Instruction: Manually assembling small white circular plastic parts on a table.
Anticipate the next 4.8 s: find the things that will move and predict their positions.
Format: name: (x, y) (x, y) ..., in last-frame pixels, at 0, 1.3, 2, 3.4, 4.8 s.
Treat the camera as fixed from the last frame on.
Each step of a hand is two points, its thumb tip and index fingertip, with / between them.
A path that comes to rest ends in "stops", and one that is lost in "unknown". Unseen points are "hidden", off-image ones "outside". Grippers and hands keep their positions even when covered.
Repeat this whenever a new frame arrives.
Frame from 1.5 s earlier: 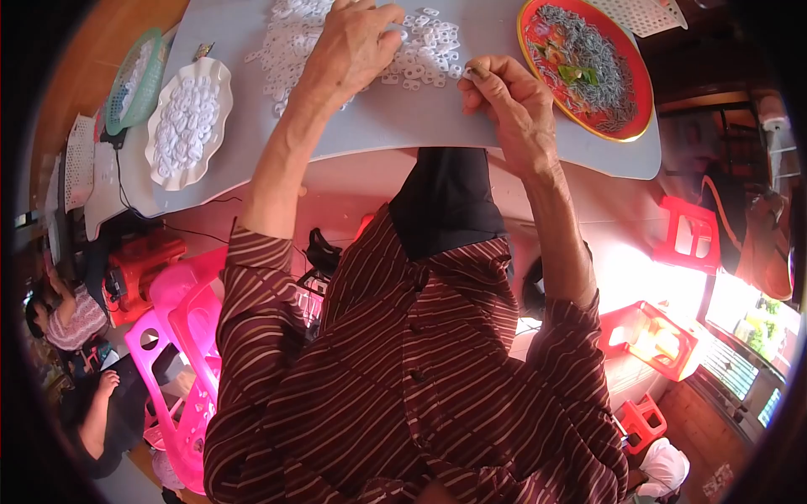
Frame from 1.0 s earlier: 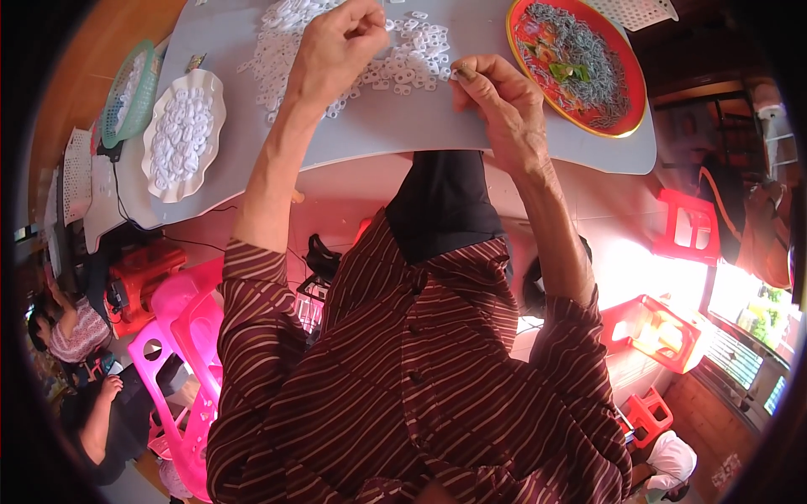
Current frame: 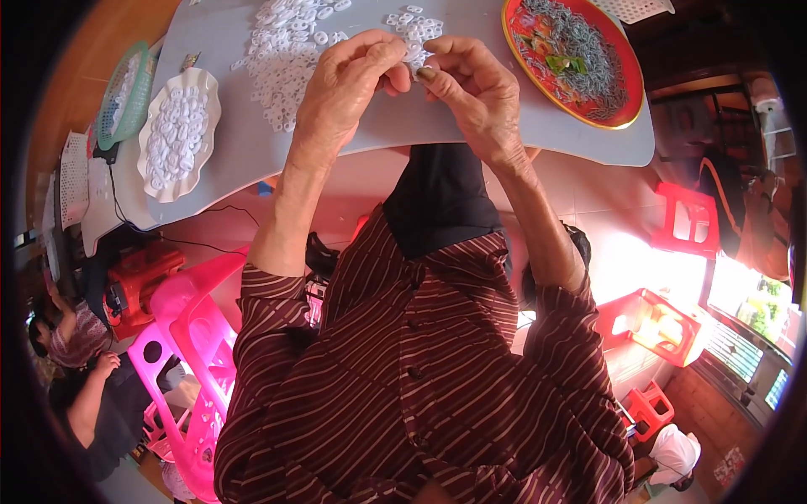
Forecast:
small white plastic base piece: (420, 66) (420, 75) (420, 84) hidden hidden
small white plastic cover piece: (412, 54) (419, 73) (418, 83) hidden hidden
left hand: (401, 47)/(412, 57) (409, 62)/(411, 72) (403, 71)/(406, 94) (387, 67)/(401, 77) (424, 87)/(421, 96)
right hand: (424, 74)/(428, 50) (410, 90)/(414, 63) (413, 94)/(421, 82) outside (435, 9)/(432, 3)

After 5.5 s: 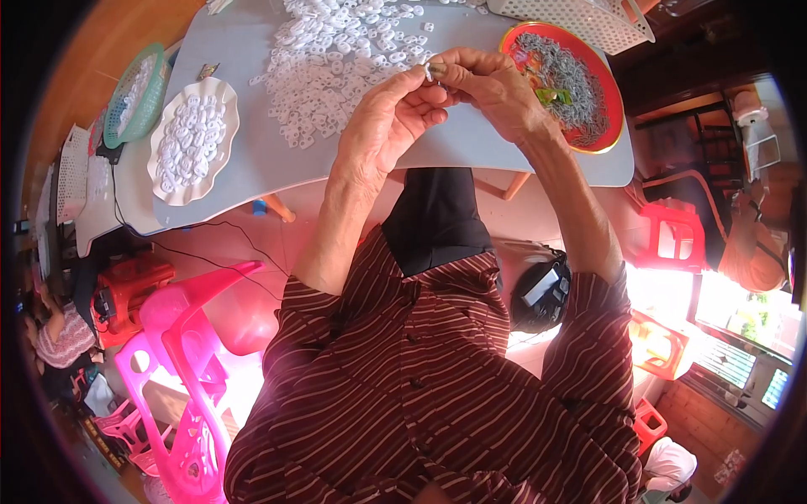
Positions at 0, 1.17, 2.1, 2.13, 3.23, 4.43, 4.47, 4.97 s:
small white plastic base piece: (429, 72) (444, 84) (449, 106) (449, 105) (451, 111) (442, 103) (441, 104) (447, 98)
left hand: (413, 70)/(429, 79) (437, 82)/(445, 86) (445, 106)/(447, 108) (445, 106)/(447, 107) (448, 112)/(450, 112) (438, 101)/(446, 107) (437, 101)/(445, 108) (444, 98)/(446, 104)
right hand: (437, 65)/(425, 73) (454, 83)/(447, 83) (532, 54)/(528, 49) (530, 53)/(527, 49) (523, 50)/(516, 41) (459, 92)/(451, 92) (459, 91)/(451, 91) (465, 89)/(462, 78)

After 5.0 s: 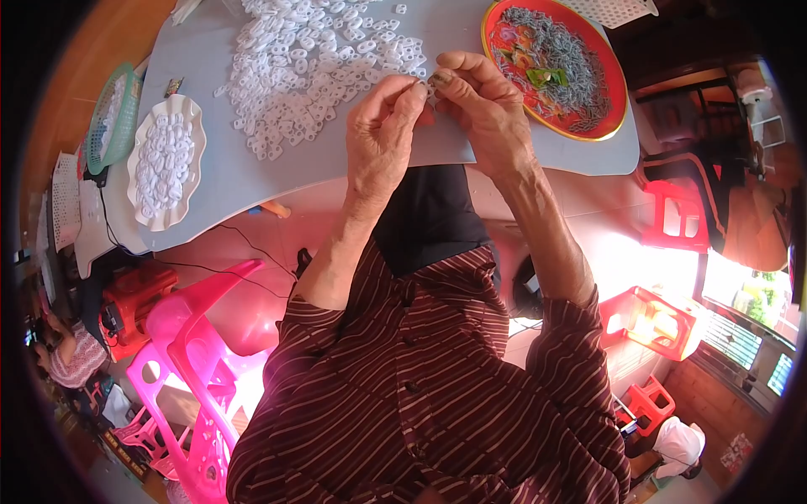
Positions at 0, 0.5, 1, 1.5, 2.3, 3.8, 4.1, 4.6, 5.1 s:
left hand: (421, 88)/(424, 93) (428, 94)/(428, 103) (431, 103)/(431, 107) (423, 101)/(425, 104) (356, 67)/(358, 57) (409, 69)/(409, 64) (411, 63)/(413, 59) (426, 73)/(424, 65) (418, 75)/(418, 79)
right hand: (445, 75)/(441, 63) (442, 81)/(435, 80) (435, 83)/(434, 95) (437, 87)/(430, 94) (437, 91)/(433, 94) (439, 88)/(436, 73) (439, 89)/(440, 67) (439, 89)/(439, 65) (424, 103)/(427, 72)

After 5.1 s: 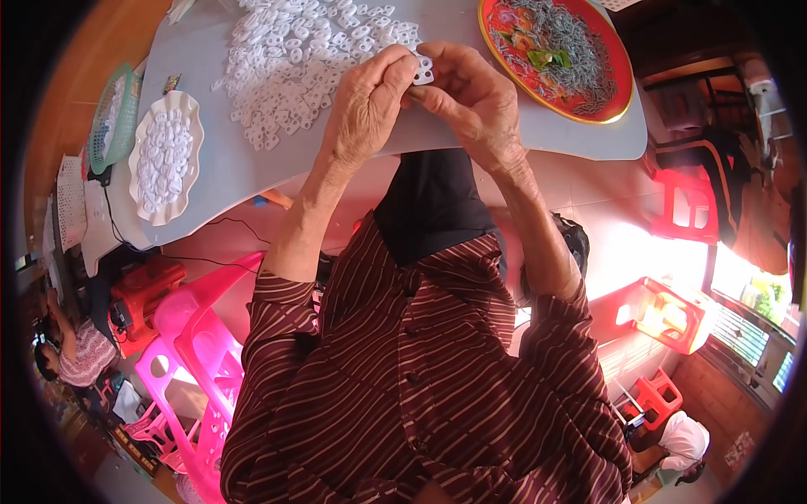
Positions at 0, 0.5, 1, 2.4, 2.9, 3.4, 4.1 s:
small white plastic cover piece: (422, 68) (424, 82) (429, 84) hidden hidden hidden hidden
left hand: (414, 58)/(415, 63) (412, 72)/(408, 75) (417, 75)/(412, 86) (398, 94)/(409, 102) (402, 94)/(410, 102) (399, 89)/(407, 101) (395, 89)/(401, 99)
right hand: (422, 87)/(424, 56) (415, 95)/(426, 75) (421, 94)/(430, 81) outside outside (362, 7)/outside (343, 25)/(345, 18)

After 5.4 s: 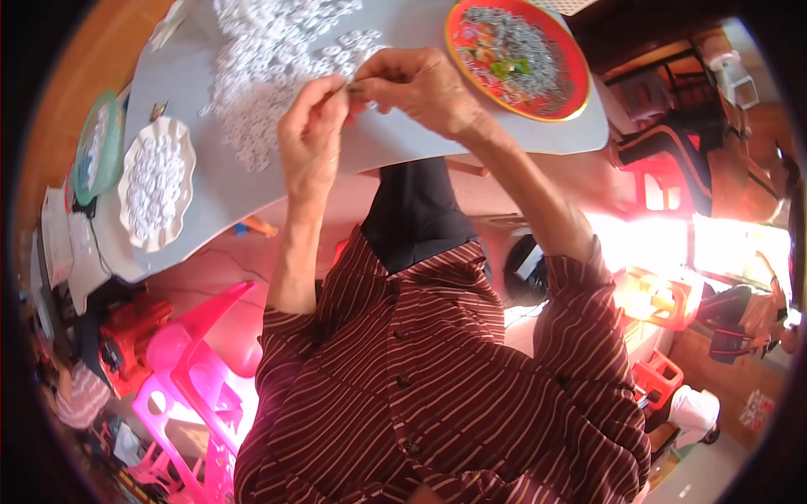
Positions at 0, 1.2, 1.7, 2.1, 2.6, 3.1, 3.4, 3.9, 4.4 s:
small white plastic base piece: (348, 86) (379, 107) (382, 105) (375, 103) (376, 103) (379, 106) (381, 103) (380, 97) (381, 97)
small grey metal spring: hidden hidden hidden (426, 43) (378, 90) (379, 98) (379, 98) (380, 94) hidden
left hand: (340, 90)/(346, 85) (374, 111)/(374, 106) (376, 110)/(376, 107) (369, 107)/(371, 106) (369, 104)/(374, 107) (373, 107)/(374, 110) (376, 106)/(375, 112) (380, 105)/(379, 110) (315, 62)/(318, 51)
right hand: (359, 89)/(356, 90) (488, 30)/(485, 24) (492, 28)/(492, 21) (434, 42)/(427, 44) (387, 85)/(381, 74) (386, 90)/(386, 75) (387, 93)/(384, 89) (384, 91)/(384, 103) (388, 95)/(388, 96)

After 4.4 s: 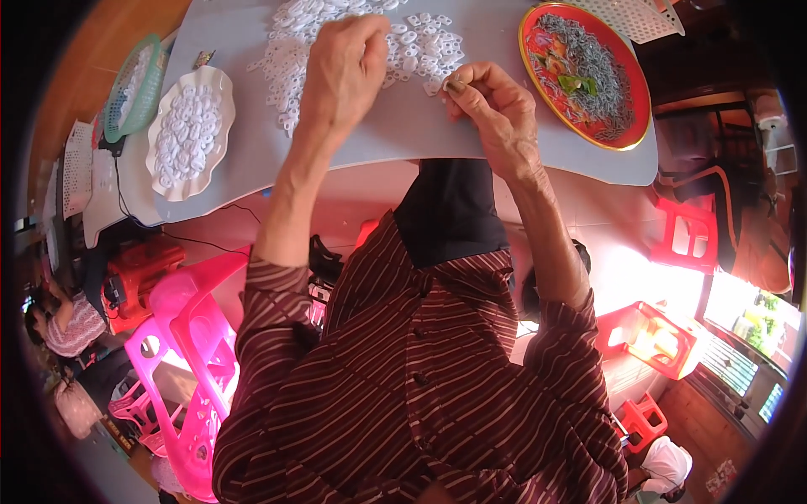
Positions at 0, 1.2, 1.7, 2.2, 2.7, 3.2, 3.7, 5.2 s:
small white plastic base piece: (446, 86) (458, 76) (459, 75) (464, 73) (458, 79) stops
small white plastic cover piece: hidden (421, 54) (438, 58) (444, 68) (445, 70) (444, 71) (445, 60) (453, 68)
left hand: (383, 36)/(388, 25) (424, 56)/(432, 55) (433, 53)/(443, 45) (431, 69)/(438, 61) (436, 70)/(443, 62) (433, 66)/(441, 60) (432, 60)/(438, 48) (446, 70)/(439, 77)
right hand: (455, 86)/(453, 87) (470, 80)/(465, 77) (477, 77)/(469, 72) (485, 75)/(476, 71) (469, 77)/(460, 75) (460, 80)/(455, 70) (456, 82)/(459, 64) (459, 84)/(461, 61)

